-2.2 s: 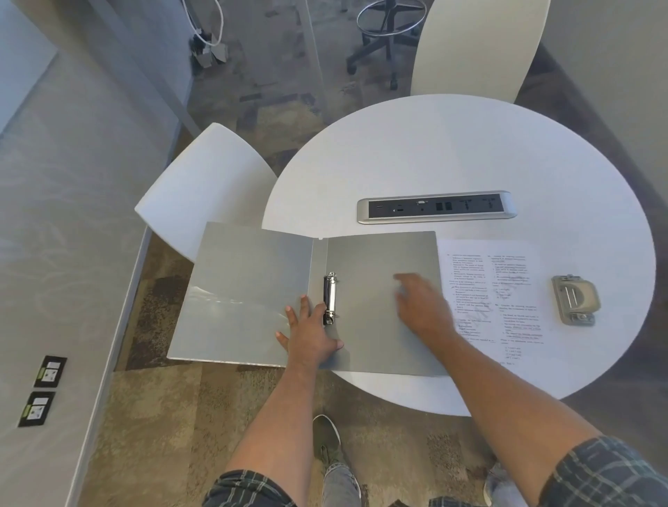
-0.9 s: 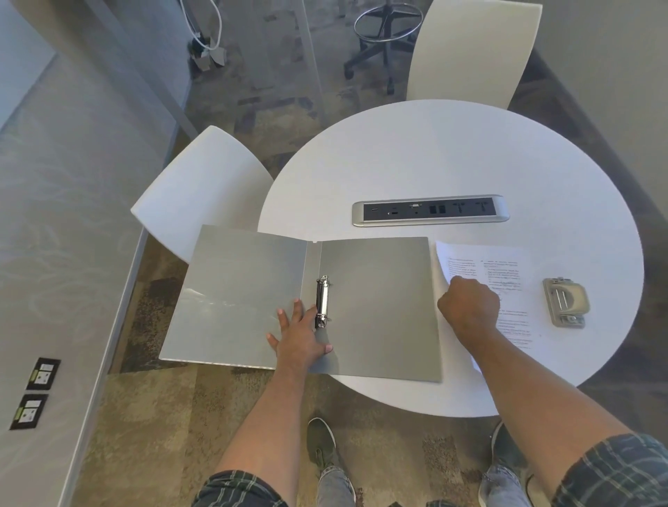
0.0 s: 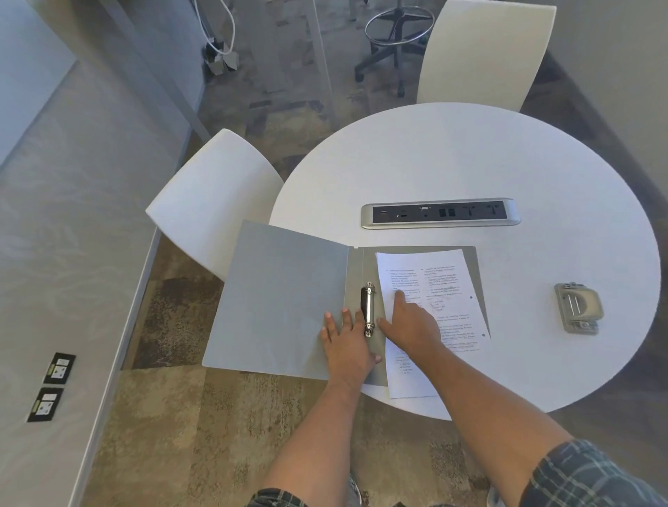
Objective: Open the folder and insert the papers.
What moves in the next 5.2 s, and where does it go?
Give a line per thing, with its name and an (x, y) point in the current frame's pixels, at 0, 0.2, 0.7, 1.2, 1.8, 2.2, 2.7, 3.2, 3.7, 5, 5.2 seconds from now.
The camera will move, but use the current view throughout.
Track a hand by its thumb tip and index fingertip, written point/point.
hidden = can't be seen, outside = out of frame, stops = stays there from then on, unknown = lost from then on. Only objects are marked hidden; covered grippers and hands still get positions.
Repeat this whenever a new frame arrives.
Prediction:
stack of printed papers: (434, 319) (437, 318) (438, 318) (438, 318) (438, 318) (439, 320) (440, 324) (441, 325) (430, 299) (419, 317) (422, 318)
left hand: (378, 354)/(357, 308) (380, 353)/(357, 308) (382, 354)/(361, 314) (374, 356)/(366, 324) (379, 354)/(365, 323) (407, 355)/(397, 327) (418, 362)/(399, 324) (421, 356)/(400, 323) (403, 296)/(389, 293) (377, 299)/(366, 293) (372, 294)/(369, 297)
right hand: (383, 316)/(402, 291) (380, 310)/(407, 291) (384, 343)/(372, 328) (392, 338)/(377, 328) (393, 342)/(381, 323) (447, 320)/(486, 309) (467, 323)/(497, 321) (482, 324)/(483, 333) (469, 298)/(468, 299) (448, 312)/(445, 305) (453, 312)/(454, 311)

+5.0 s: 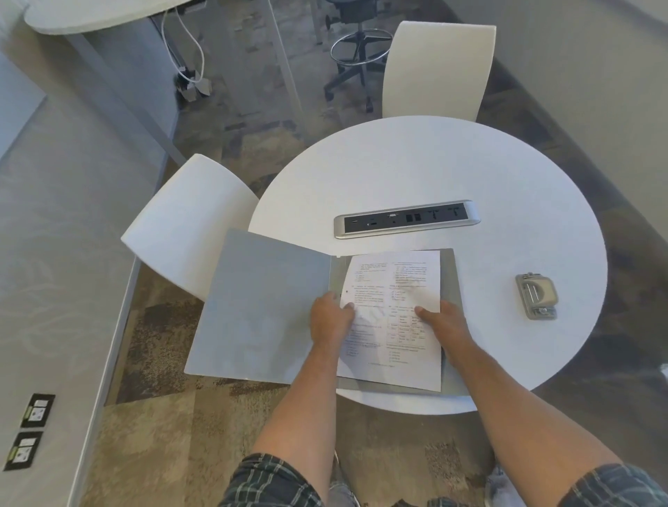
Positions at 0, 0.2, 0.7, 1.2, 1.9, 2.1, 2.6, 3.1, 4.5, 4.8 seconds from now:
stack of printed papers: (391, 318) (394, 319) (401, 315) (403, 316) (404, 317) (405, 318) (405, 319) (405, 317) stops
left hand: (351, 305)/(341, 300) (347, 300)/(344, 304) (361, 298)/(356, 305) (362, 302)/(357, 304) (359, 326)/(353, 326) (360, 331)/(357, 326) (355, 339)/(354, 330) (352, 341)/(355, 333) (340, 339)/(348, 341) (336, 334)/(344, 338)
right hand: (418, 311)/(415, 305) (424, 311)/(425, 310) (429, 309)/(433, 313) (433, 311)/(441, 318) (437, 317)/(450, 308) (438, 315)/(453, 304) (433, 325)/(451, 303) (432, 324)/(448, 307) (367, 356)/(361, 320) (364, 360)/(359, 322)

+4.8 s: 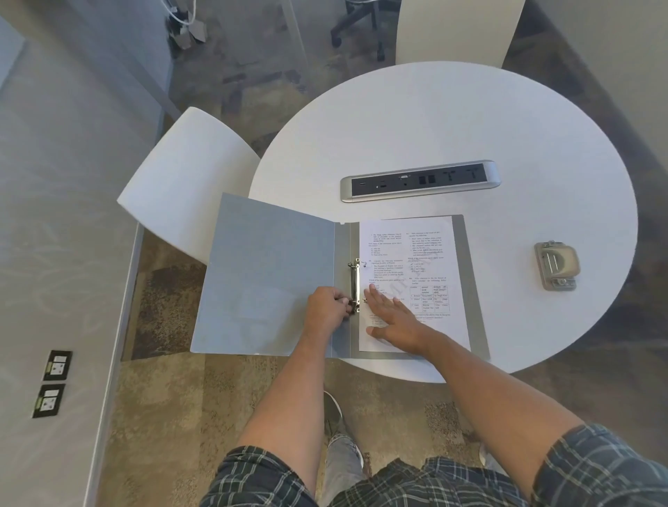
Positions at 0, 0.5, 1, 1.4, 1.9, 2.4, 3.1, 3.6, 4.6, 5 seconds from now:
stack of printed papers: (411, 282) (411, 282) (410, 281) (410, 281) (408, 282) (404, 283) (387, 284) (389, 285) (354, 288) (330, 287)
left hand: (342, 302)/(349, 305) (352, 299)/(347, 306) (350, 297)/(350, 302) (365, 291)/(351, 304) (363, 310)/(354, 285) (368, 310)/(355, 286) (396, 269)/(398, 278) (393, 275)/(395, 279) (260, 286)/(256, 267) (269, 290)/(263, 275)
right hand: (370, 328)/(365, 290) (363, 325)/(362, 290) (358, 320)/(361, 290) (387, 309)/(380, 285) (426, 308)/(471, 297) (440, 306)/(459, 292) (397, 286)/(399, 277) (394, 286)/(401, 275) (430, 279)/(441, 290) (367, 272)/(371, 278)

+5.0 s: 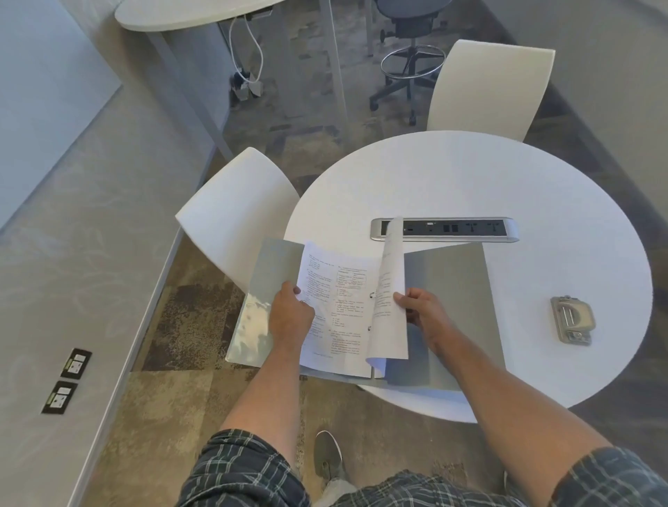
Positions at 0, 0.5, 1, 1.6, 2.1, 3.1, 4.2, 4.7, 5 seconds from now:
stack of printed papers: (357, 310) (331, 308) (333, 309) (346, 306) (393, 312) (425, 324) (431, 321) stops
left hand: (301, 306)/(297, 293) (294, 287)/(287, 293) (303, 305)/(295, 300) (331, 292)/(332, 291) (378, 291)/(383, 295) (309, 298)/(273, 264) (320, 286)/(299, 263) (363, 325)/(369, 330) (376, 318)/(373, 321)
right hand: (393, 300)/(396, 306) (343, 296)/(341, 299) (356, 351)/(345, 333) (339, 323)/(344, 315) (404, 295)/(394, 293) (410, 329)/(410, 298) (387, 360)/(376, 334) (382, 352)/(381, 320) (386, 357)/(379, 319)

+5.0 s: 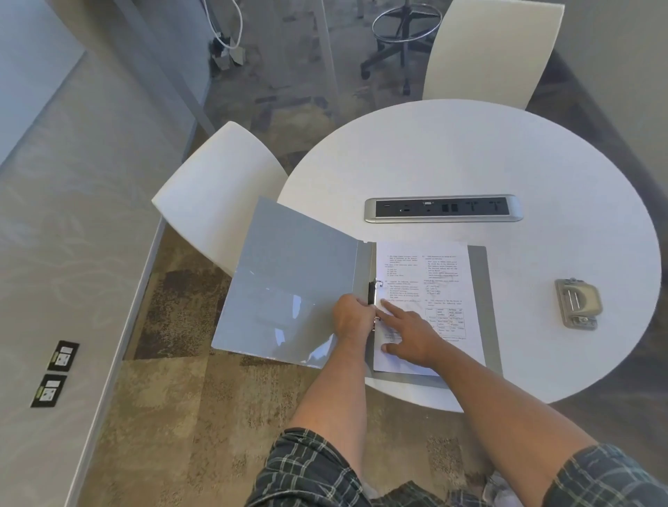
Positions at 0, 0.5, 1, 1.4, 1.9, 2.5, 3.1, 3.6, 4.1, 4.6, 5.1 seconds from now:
grey ring binder: (362, 303) (363, 304) (365, 300) (365, 302) (363, 304) (362, 303) (360, 303) (361, 310) (374, 311) (436, 302) (448, 309)
left hand: (372, 307)/(369, 309) (369, 309)/(367, 310) (383, 300)/(377, 314) (382, 308)/(378, 313) (385, 311)/(376, 318) (385, 313)/(373, 322) (378, 312)/(372, 320) (297, 260)/(261, 225) (297, 212)/(281, 230) (402, 294)/(401, 289) (403, 339)/(400, 288)
right hand: (383, 348)/(374, 307) (384, 346)/(382, 303) (376, 331)/(384, 293) (377, 331)/(383, 303) (376, 330)/(383, 304) (377, 320)/(384, 295) (376, 320)/(383, 292) (373, 328)/(382, 295) (379, 322)/(384, 305) (478, 268)/(448, 290) (499, 325)/(502, 297)

